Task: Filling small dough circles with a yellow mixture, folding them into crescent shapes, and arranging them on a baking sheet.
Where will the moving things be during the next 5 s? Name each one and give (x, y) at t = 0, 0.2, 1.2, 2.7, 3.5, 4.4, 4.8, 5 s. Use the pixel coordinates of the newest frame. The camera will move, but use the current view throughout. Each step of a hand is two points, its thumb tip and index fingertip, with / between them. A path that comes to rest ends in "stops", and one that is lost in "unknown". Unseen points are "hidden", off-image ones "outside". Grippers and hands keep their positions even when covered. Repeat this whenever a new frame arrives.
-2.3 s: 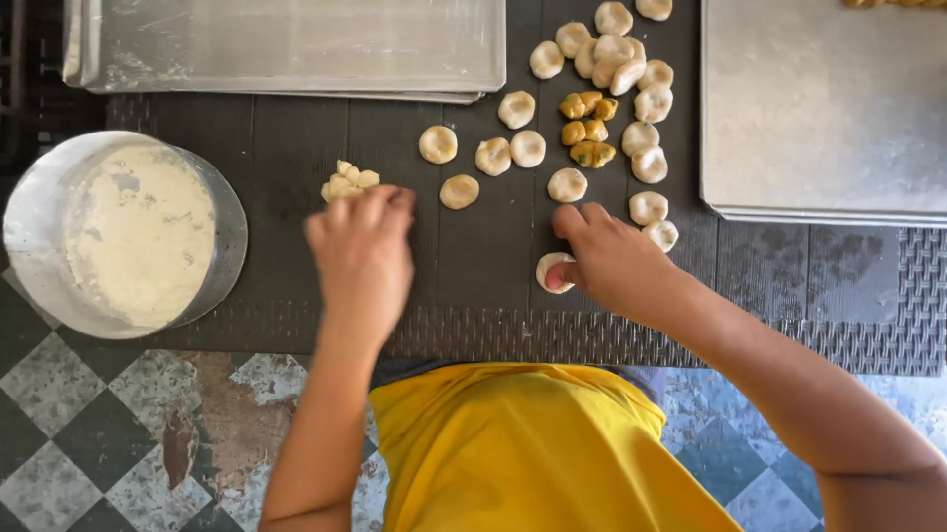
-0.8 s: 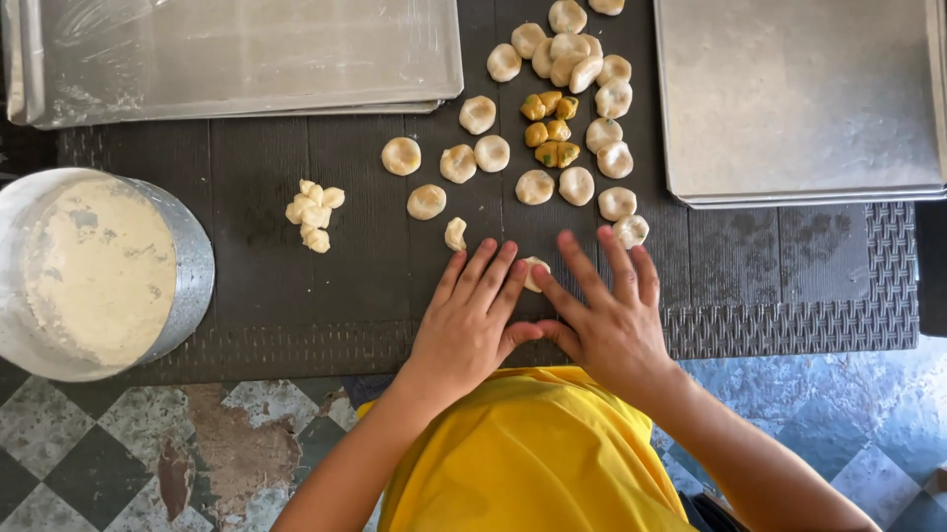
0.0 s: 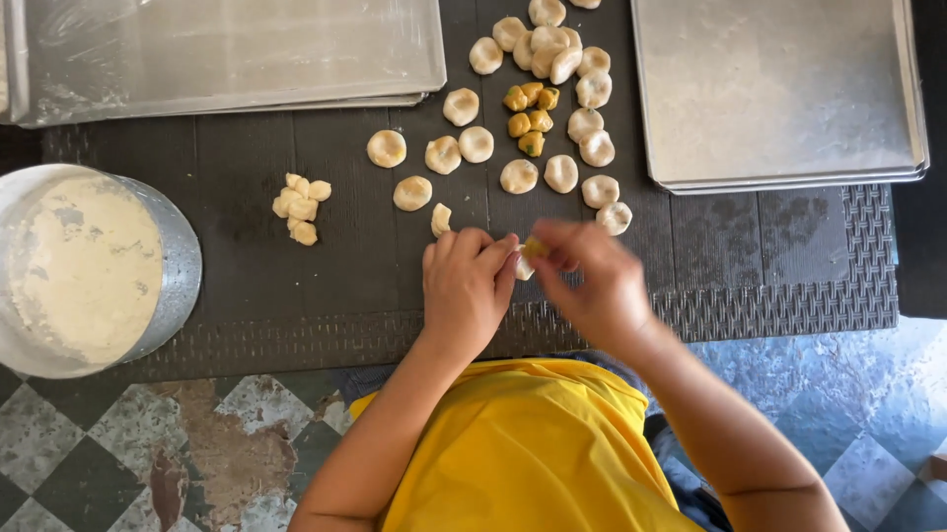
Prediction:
dough round: (524, 266) (519, 270) (523, 275) (560, 156) stops
dough piece: (440, 220) (440, 220) (440, 220) (517, 225) (520, 257) (519, 261) (525, 277) (528, 261)
dough piece: hidden hidden hidden (470, 236) (405, 233) stops
yellow filling lump: (534, 248) (522, 268) hidden hidden hidden hidden hidden hidden
yellow filling lump: (547, 98) (547, 98) (547, 98) (547, 98) (547, 98) (517, 263) (531, 283) (536, 263)
left hand: (521, 257)/(515, 242) (512, 260)/(512, 257) (523, 267)/(518, 257) (450, 243)/(453, 230) (534, 314)/(519, 251) (511, 256)/(510, 250) (518, 277)/(514, 264) (523, 280)/(514, 240)
right hand: (532, 261)/(534, 233) (534, 290)/(524, 269) (522, 279)/(514, 257) (516, 238)/(508, 213) (546, 190)/(542, 176) (536, 288)/(522, 272) (520, 298)/(521, 256) (549, 267)/(544, 246)

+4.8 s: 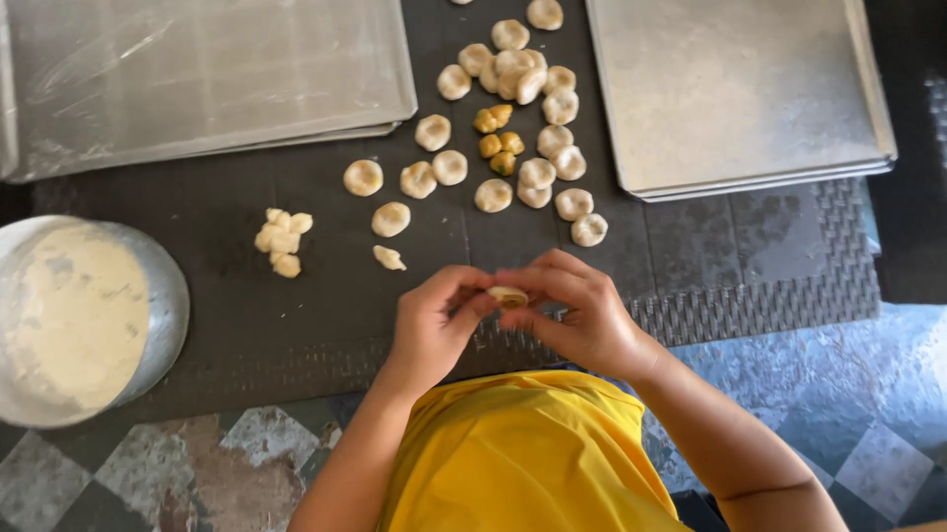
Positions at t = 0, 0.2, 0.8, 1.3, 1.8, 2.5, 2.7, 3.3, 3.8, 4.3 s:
dough piece: (507, 296) (507, 279) (514, 278) (501, 290) (542, 185) (552, 160) stops
dough piece: (389, 257) (389, 257) (389, 257) (399, 263) (455, 269) (518, 279) (513, 278) (512, 279) (502, 290) (508, 261)
yellow filling lump: (511, 301) (514, 282) hidden hidden hidden hidden hidden hidden hidden hidden
yellow filling lump: (512, 142) (512, 142) (512, 142) (512, 142) (512, 142) (512, 142) (511, 144) (520, 250) hidden hidden
left hand: (499, 296)/(494, 283) (503, 299)/(492, 260) (519, 283)/(521, 278) (396, 269)/(394, 247) (456, 276)/(456, 260) (532, 333)/(515, 263) (530, 339)/(524, 274) (501, 275)/(499, 268) (498, 291)/(503, 282) (523, 280)/(507, 250)
right hand: (500, 317)/(498, 276) (527, 285)/(522, 265) (534, 281)/(527, 242) (504, 301)/(504, 239) (525, 233)/(554, 192) (533, 278)/(522, 234) (517, 160)/(507, 129) (527, 262)/(522, 251) (504, 293)/(508, 282) (517, 260)/(514, 256)

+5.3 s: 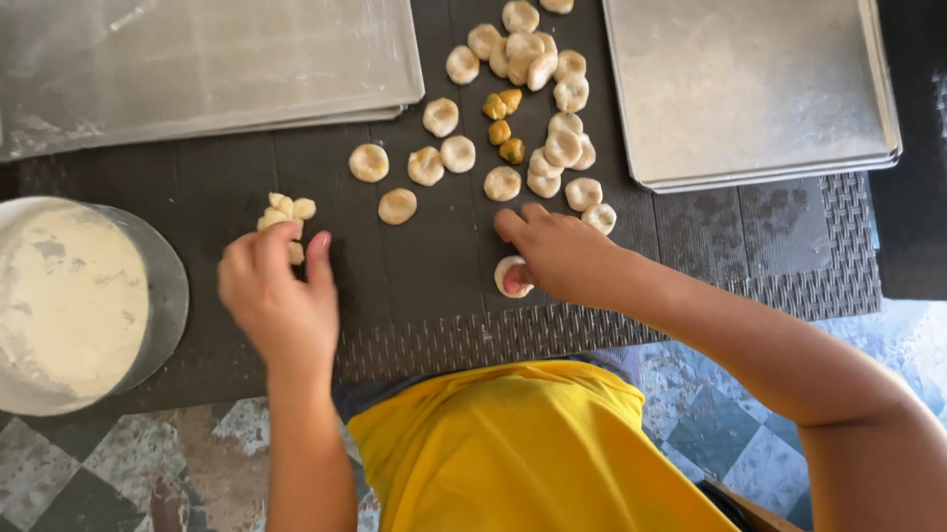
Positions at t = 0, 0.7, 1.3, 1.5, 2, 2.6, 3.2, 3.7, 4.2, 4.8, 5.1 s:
dough piece: (513, 276) (529, 144) stops
dough piece: (294, 253) (470, 275) (506, 281) (505, 273) (506, 270) (502, 275) (520, 254) (505, 264) (508, 280) (559, 146) (559, 146)
left hand: (322, 237)/(295, 230) (471, 289)/(459, 259) (519, 322)/(503, 255) (525, 323)/(511, 256) (511, 294)/(502, 265) (506, 293)/(499, 276) (510, 294)/(493, 266) (491, 291)/(496, 295) (454, 281)/(461, 270) (294, 232)/(261, 221) (292, 249)/(255, 211)
right hand: (512, 284)/(512, 238) (480, 295)/(470, 236) (505, 316)/(497, 262) (533, 219)/(525, 191) (540, 158)/(512, 145) (506, 286)/(506, 262) (518, 276)/(516, 258) (516, 277)/(500, 259) (497, 286)/(508, 247) (544, 224)/(548, 225) (508, 234)/(503, 219)

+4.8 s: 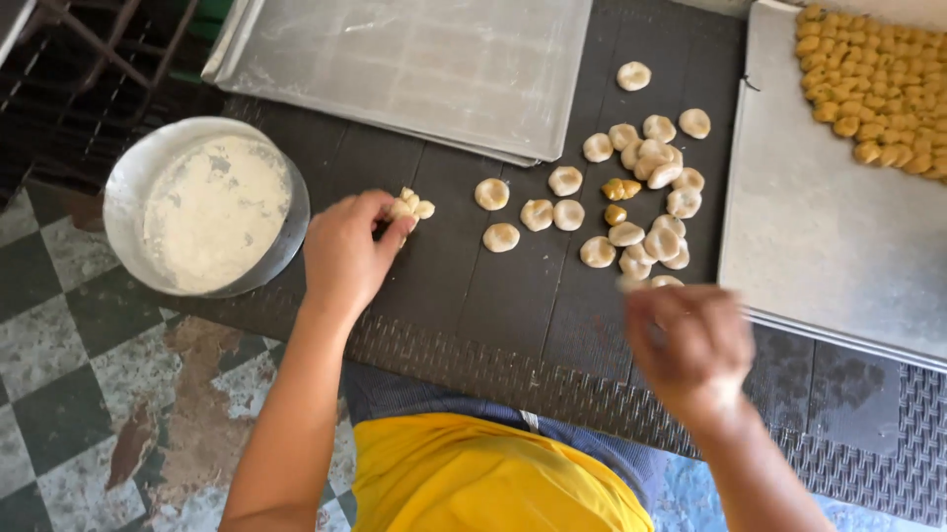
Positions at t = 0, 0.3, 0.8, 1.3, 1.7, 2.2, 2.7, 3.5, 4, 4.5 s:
dough piece: hidden hidden (511, 323) (537, 322) (557, 322) (557, 328) (551, 328) (573, 329) (562, 343) (551, 355)
yellow filling lump: (613, 189) (613, 189) (613, 189) (613, 189) (613, 189) (617, 263) hidden hidden hidden hidden
left hand: (411, 228)/(392, 209) (403, 240)/(394, 198) (529, 339)/(529, 309) (559, 368)/(560, 314) (560, 375)/(572, 315) (554, 319)/(555, 309) (555, 334)/(553, 317) (565, 342)/(567, 326) (538, 345)/(567, 313) (450, 274)/(450, 261)
right hand: (634, 301)/(640, 302) (599, 297)/(600, 282) (528, 320)/(515, 308) (553, 352)/(553, 326) (663, 244)/(638, 196) (624, 274)/(614, 257) (564, 335)/(553, 318) (574, 353)/(569, 321) (564, 343)/(575, 331) (544, 359)/(554, 345)

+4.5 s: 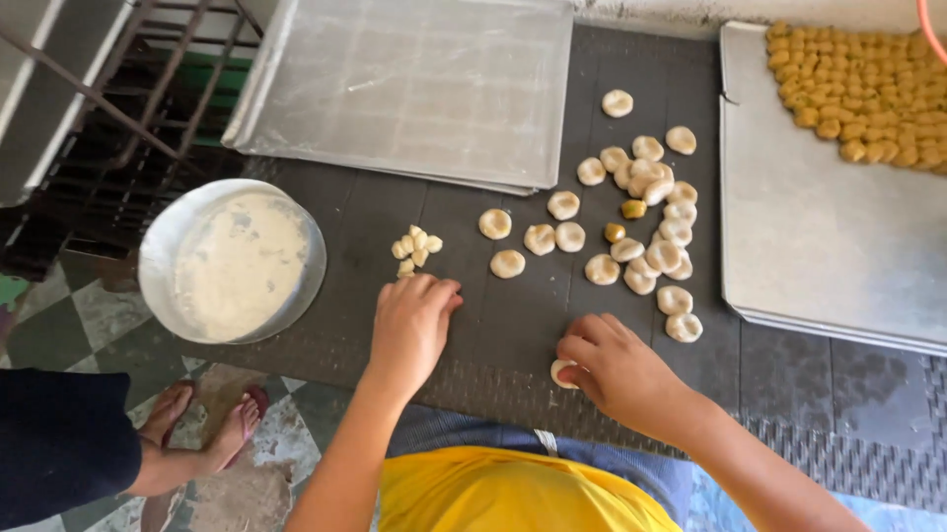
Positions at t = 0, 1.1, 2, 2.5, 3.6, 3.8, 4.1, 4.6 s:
dough piece: (565, 372) (651, 256) stops
dough piece: hidden (554, 341) (565, 334) (565, 343) (552, 343) (555, 347) (558, 353) (557, 371)
yellow filling lump: (633, 208) (633, 208) (593, 292) (570, 339) hidden hidden hidden hidden
left hand: (460, 301)/(460, 288) (547, 351)/(553, 322) (562, 346)/(558, 320) (561, 349)/(561, 335) (552, 368)/(554, 358) (555, 346)/(547, 341) (531, 332)/(533, 316) (403, 279)/(406, 266)
right hand: (559, 376)/(567, 361) (567, 333)/(560, 329) (633, 204)/(618, 193) (567, 341)/(569, 322) (571, 356)/(560, 335) (573, 356)/(562, 331) (551, 359)/(566, 319) (559, 372)/(563, 365)

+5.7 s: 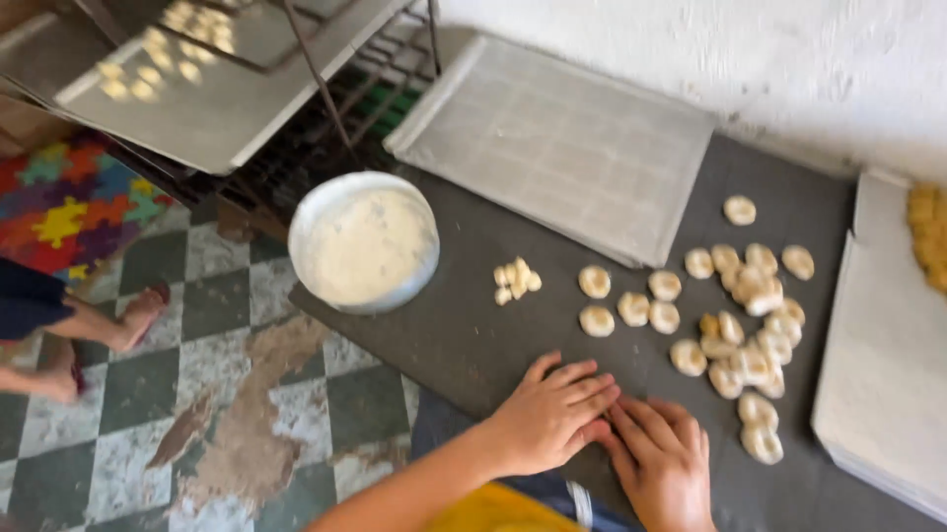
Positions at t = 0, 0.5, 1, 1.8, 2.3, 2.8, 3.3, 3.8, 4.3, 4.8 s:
dough piece: hidden (608, 410) (618, 411) (644, 431) (629, 432) (615, 432) (618, 448) (716, 328) (716, 328) (704, 334)
dough piece: hidden hidden hidden hidden hidden hidden (504, 296) (564, 355) (629, 420) (625, 417)
yellow filling lump: (710, 324) (693, 341) (673, 362) (642, 434) hidden hidden hidden hidden hidden hidden
left hand: (606, 426)/(619, 390) (601, 470)/(620, 416) (606, 401)/(598, 404) (635, 429)/(636, 418) (645, 417)/(644, 413) (612, 421)/(626, 401) (503, 306)/(499, 309) (619, 421)/(623, 395) (612, 477)/(628, 407) (597, 370)/(597, 345)
right hand: (606, 430)/(613, 406) (712, 323)/(711, 289) (675, 373)/(681, 355) (646, 449)/(644, 418) (643, 443)/(638, 418) (623, 423)/(631, 400) (608, 443)/(620, 443) (632, 408)/(634, 403) (626, 455)/(637, 408) (697, 341)/(705, 330)

